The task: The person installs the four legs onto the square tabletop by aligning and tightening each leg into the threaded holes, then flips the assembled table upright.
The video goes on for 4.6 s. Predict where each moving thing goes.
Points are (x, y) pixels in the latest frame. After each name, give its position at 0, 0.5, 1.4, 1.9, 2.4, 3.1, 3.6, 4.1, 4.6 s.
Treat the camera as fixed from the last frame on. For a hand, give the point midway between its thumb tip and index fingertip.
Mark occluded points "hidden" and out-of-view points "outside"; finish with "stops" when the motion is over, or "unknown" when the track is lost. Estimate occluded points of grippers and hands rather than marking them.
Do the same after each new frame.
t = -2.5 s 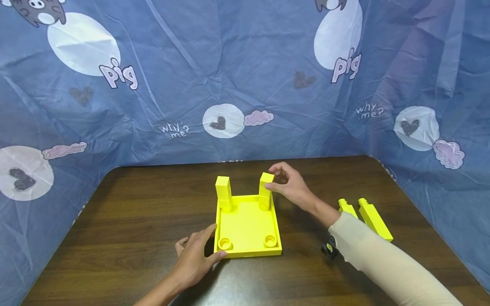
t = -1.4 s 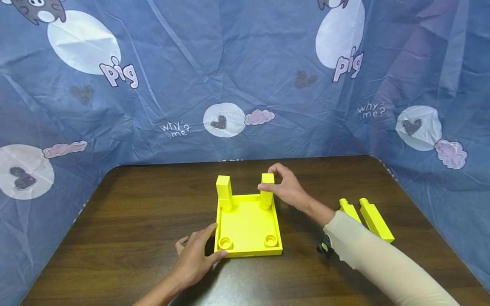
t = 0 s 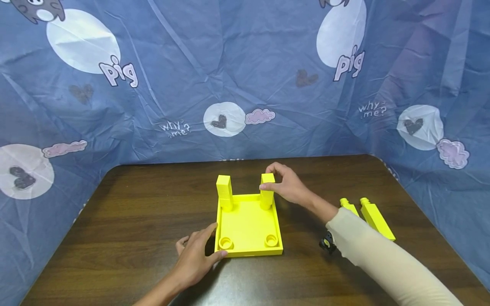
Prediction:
right hand: (260, 180) (259, 177) (263, 180) (262, 175) (263, 177) (262, 177) (268, 176) (290, 186) (303, 196)

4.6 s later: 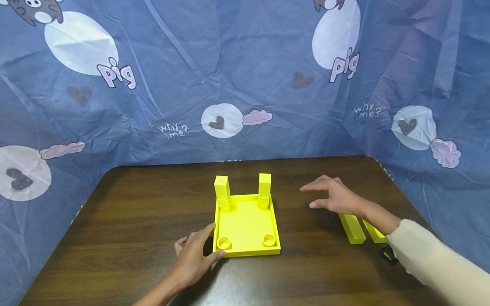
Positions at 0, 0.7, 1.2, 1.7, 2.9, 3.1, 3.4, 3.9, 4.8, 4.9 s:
yellow table leg: (351, 226) (351, 226) (351, 226) (351, 226) (347, 223) (344, 224) (338, 226) (330, 221) (310, 215) (308, 214)
right hand: (300, 196) (321, 210) (335, 215) (347, 220) (340, 227) (336, 224) (332, 220) (322, 216) (312, 207) (311, 206)

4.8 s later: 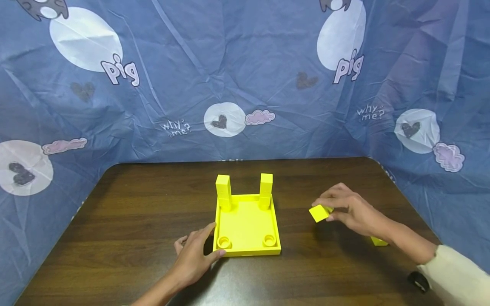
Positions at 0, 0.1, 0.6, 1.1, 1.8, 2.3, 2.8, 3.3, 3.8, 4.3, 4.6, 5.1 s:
yellow table leg: (322, 212) (321, 210) (316, 208) (307, 213) (282, 219) (273, 227) stops
right hand: (314, 208) (313, 207) (310, 205) (303, 206) (280, 210) (272, 216) (269, 217) (267, 212) (264, 215) (264, 218) (261, 215) (260, 217)

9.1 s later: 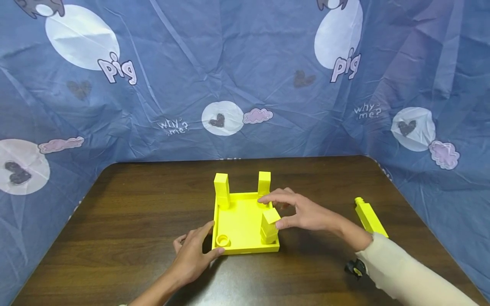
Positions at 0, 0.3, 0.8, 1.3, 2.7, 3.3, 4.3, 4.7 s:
right hand: (263, 211) (263, 213) (264, 214) (267, 213) (348, 213) (369, 218) (365, 225) (356, 226)

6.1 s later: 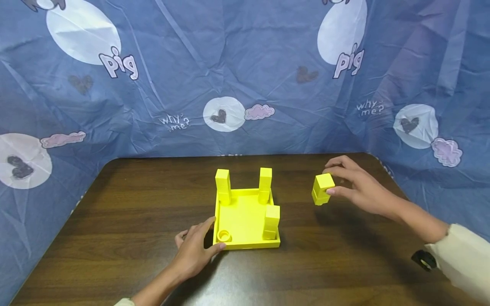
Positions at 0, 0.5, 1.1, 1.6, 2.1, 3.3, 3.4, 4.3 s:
yellow table leg: (322, 190) (300, 182) (267, 182) (246, 197) (225, 213) (222, 222) stops
right hand: (318, 183) (297, 175) (266, 175) (245, 189) (224, 202) (218, 210) (218, 209) (223, 218)

